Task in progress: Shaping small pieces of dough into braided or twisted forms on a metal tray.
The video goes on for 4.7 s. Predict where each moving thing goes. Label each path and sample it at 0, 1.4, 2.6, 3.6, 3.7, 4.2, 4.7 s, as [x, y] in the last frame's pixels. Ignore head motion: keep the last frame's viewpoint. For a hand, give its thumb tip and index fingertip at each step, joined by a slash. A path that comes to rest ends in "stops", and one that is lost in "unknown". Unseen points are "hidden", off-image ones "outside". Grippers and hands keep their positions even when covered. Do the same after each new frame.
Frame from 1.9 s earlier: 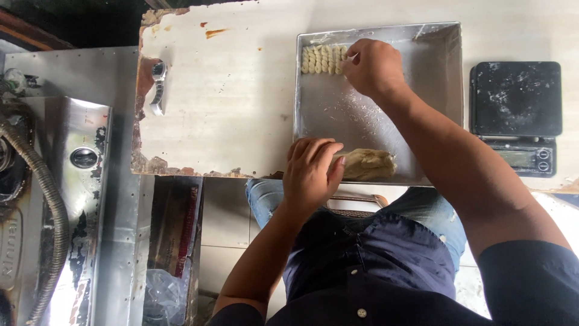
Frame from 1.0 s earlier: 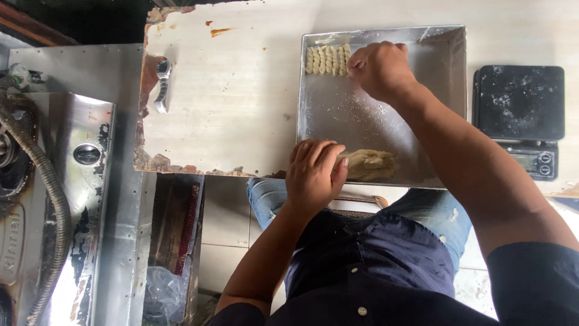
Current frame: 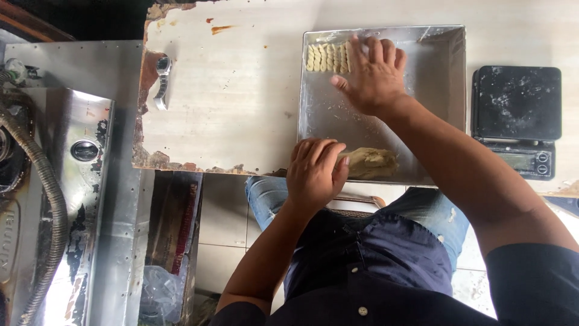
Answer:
left hand: [343, 156]/[343, 146] [341, 155]/[339, 143] [381, 172]/[381, 137] [378, 172]/[378, 148] [378, 172]/[378, 148] [380, 173]/[381, 146] [379, 168]/[378, 150]
right hand: [330, 78]/[353, 35] [341, 83]/[360, 47] [384, 167]/[380, 154] [394, 151]/[391, 145] [394, 157]/[389, 150] [394, 160]/[392, 151] [428, 117]/[430, 104]

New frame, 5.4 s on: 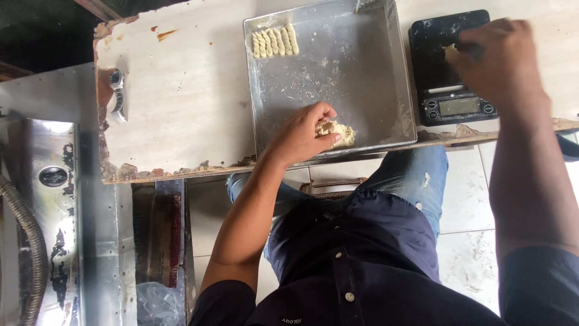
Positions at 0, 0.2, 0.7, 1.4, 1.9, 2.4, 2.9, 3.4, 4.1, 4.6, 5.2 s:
large dough lump: [334, 134] [332, 134] [322, 136] stops
small dough piece: [451, 53] [445, 43] [311, 66] [313, 75] [317, 82] [311, 90] [311, 98] stops
left hand: [336, 137]/[331, 119] [337, 135]/[332, 116] [310, 73]/[310, 55] [308, 78]/[312, 71] [312, 81]/[315, 80] [313, 93]/[315, 85] [315, 105]/[314, 97] [312, 105]/[310, 100] [317, 104]/[314, 96] [314, 107]/[315, 100] [314, 109]/[313, 98]
right hand: [449, 50]/[462, 37] [451, 41]/[445, 42] [315, 70]/[313, 65] [314, 78]/[318, 72] [318, 81]/[318, 75] [314, 92]/[316, 86] [320, 91]/[316, 86] [332, 104]/[331, 104] [331, 99]/[332, 96] [318, 102]/[314, 97] [322, 95]/[316, 79]

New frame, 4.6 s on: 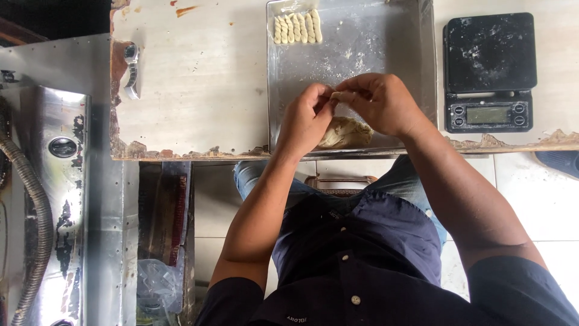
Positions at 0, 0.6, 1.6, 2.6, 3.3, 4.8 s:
right hand: [341, 98]/[338, 92] [347, 91]/[342, 74] [343, 98]/[342, 95] [346, 95]/[344, 94] [345, 95]/[342, 92] [344, 96]/[343, 79]

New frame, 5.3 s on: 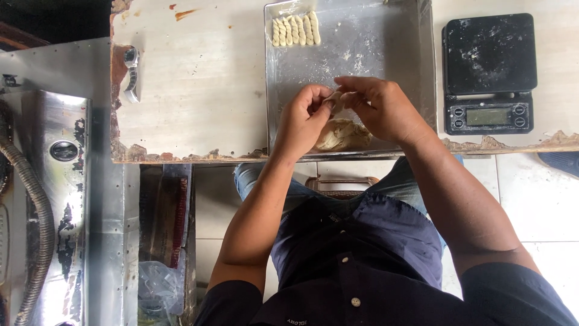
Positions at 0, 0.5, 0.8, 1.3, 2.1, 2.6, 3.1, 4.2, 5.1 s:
right hand: [345, 99]/[337, 90] [343, 98]/[344, 67] [341, 103]/[341, 75] [348, 90]/[348, 84] [347, 106]/[345, 93] [345, 105]/[343, 96] [348, 108]/[347, 102] [345, 106]/[341, 97] [344, 102]/[342, 96]

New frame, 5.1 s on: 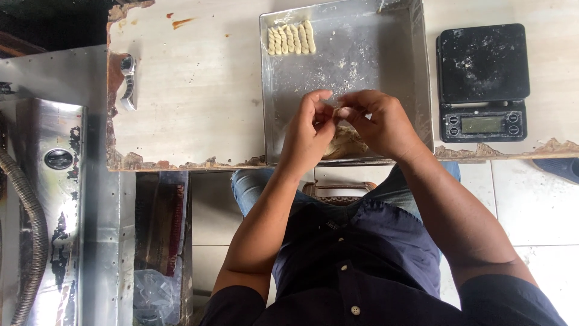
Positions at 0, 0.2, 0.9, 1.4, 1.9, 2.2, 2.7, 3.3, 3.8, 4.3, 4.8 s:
left hand: [332, 122]/[328, 95] [334, 120]/[332, 100] [335, 115]/[336, 108] [333, 115]/[336, 108] [337, 118]/[336, 112] [339, 119]/[338, 112] [337, 117]/[337, 109] [334, 115]/[337, 107] [334, 116]/[336, 107] [336, 116]/[337, 107] [337, 119]/[334, 99]
right hand: [341, 110]/[339, 105] [341, 112]/[342, 105] [343, 108]/[340, 105] [342, 113]/[343, 107] [343, 109]/[342, 106] [344, 113]/[350, 94] [344, 112]/[345, 109] [343, 107]/[340, 106] [340, 108]/[338, 100] [340, 115]/[343, 91] [343, 111]/[341, 102]

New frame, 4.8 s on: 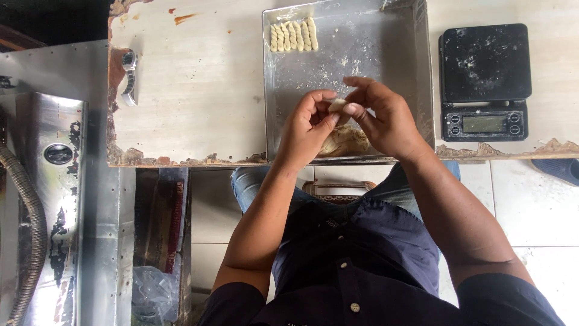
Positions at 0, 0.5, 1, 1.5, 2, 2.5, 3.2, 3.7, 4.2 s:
left hand: [339, 115]/[336, 95] [334, 113]/[335, 104] [340, 109]/[342, 104] [335, 109]/[335, 102] [336, 108]/[336, 102] [330, 104]/[332, 100] [341, 110]/[342, 99] [339, 113]/[339, 103] [339, 115]/[337, 106]
right hand: [345, 108]/[344, 98] [345, 110]/[354, 69] [347, 103]/[349, 74] [343, 110]/[346, 103] [341, 117]/[342, 109] [337, 120]/[339, 111] [343, 107]/[349, 106] stops

